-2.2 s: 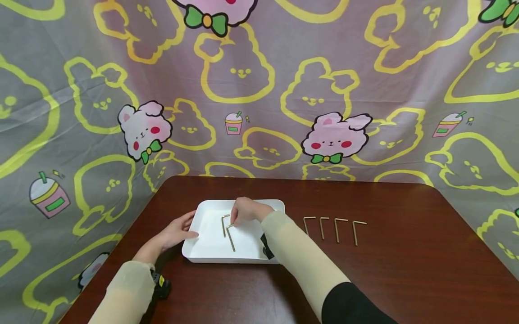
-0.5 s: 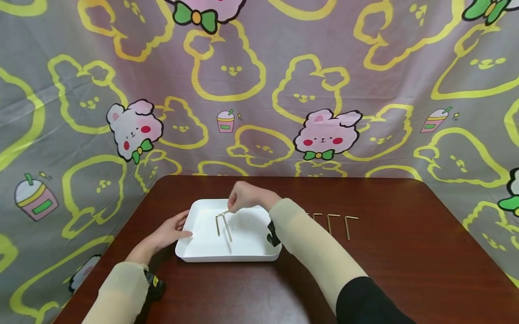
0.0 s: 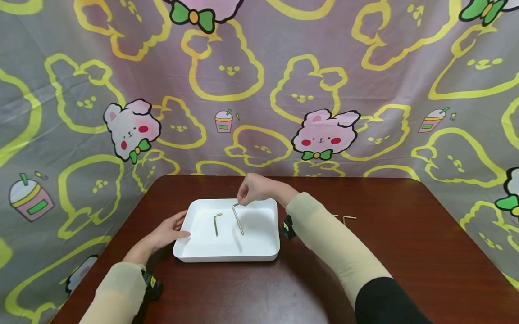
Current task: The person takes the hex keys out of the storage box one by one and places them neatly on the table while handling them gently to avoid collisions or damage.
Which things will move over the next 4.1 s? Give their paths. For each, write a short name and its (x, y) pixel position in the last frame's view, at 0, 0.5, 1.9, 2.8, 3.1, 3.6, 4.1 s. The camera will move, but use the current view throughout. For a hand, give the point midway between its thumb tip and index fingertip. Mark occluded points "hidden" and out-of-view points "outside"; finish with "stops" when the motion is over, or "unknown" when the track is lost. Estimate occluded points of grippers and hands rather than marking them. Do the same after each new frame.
brass-colored L-shaped hex key: (238, 219) (252, 213) (338, 212) (363, 223) (363, 227) stops
right hand: (240, 206) (256, 200) (345, 201) (371, 214) (370, 217) stops

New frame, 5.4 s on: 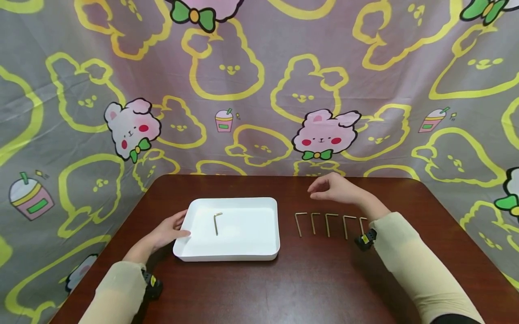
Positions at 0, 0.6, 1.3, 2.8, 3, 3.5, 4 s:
brass-colored L-shaped hex key: (216, 224) (216, 224) (216, 224) (215, 225) (214, 230) stops
right hand: (310, 196) (268, 198) (231, 197) (216, 220) (218, 221) (219, 227) (221, 226)

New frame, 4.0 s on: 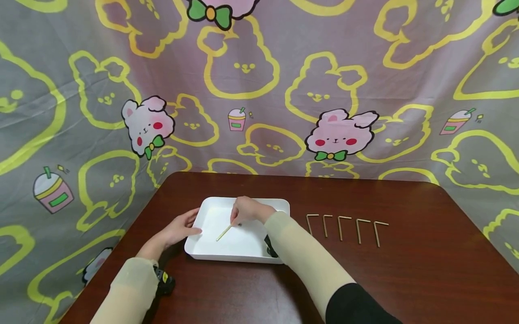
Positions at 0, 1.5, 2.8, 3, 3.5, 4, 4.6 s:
brass-colored L-shaped hex key: (225, 232) (230, 211) (282, 186) (297, 186) (337, 189) (371, 201) (388, 221)
right hand: (232, 225) (239, 208) (291, 181) (305, 180) (345, 182) (377, 194) (394, 212)

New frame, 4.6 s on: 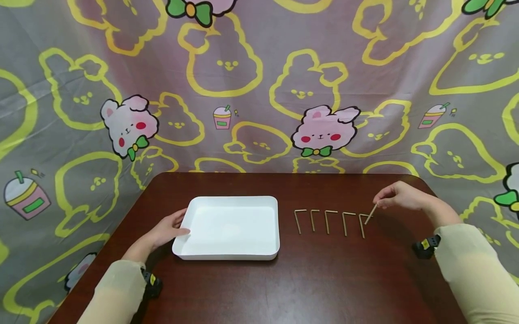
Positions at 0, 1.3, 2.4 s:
brass-colored L-shaped hex key: (371, 213) (376, 225) (381, 229)
right hand: (377, 205) (380, 221) (380, 219)

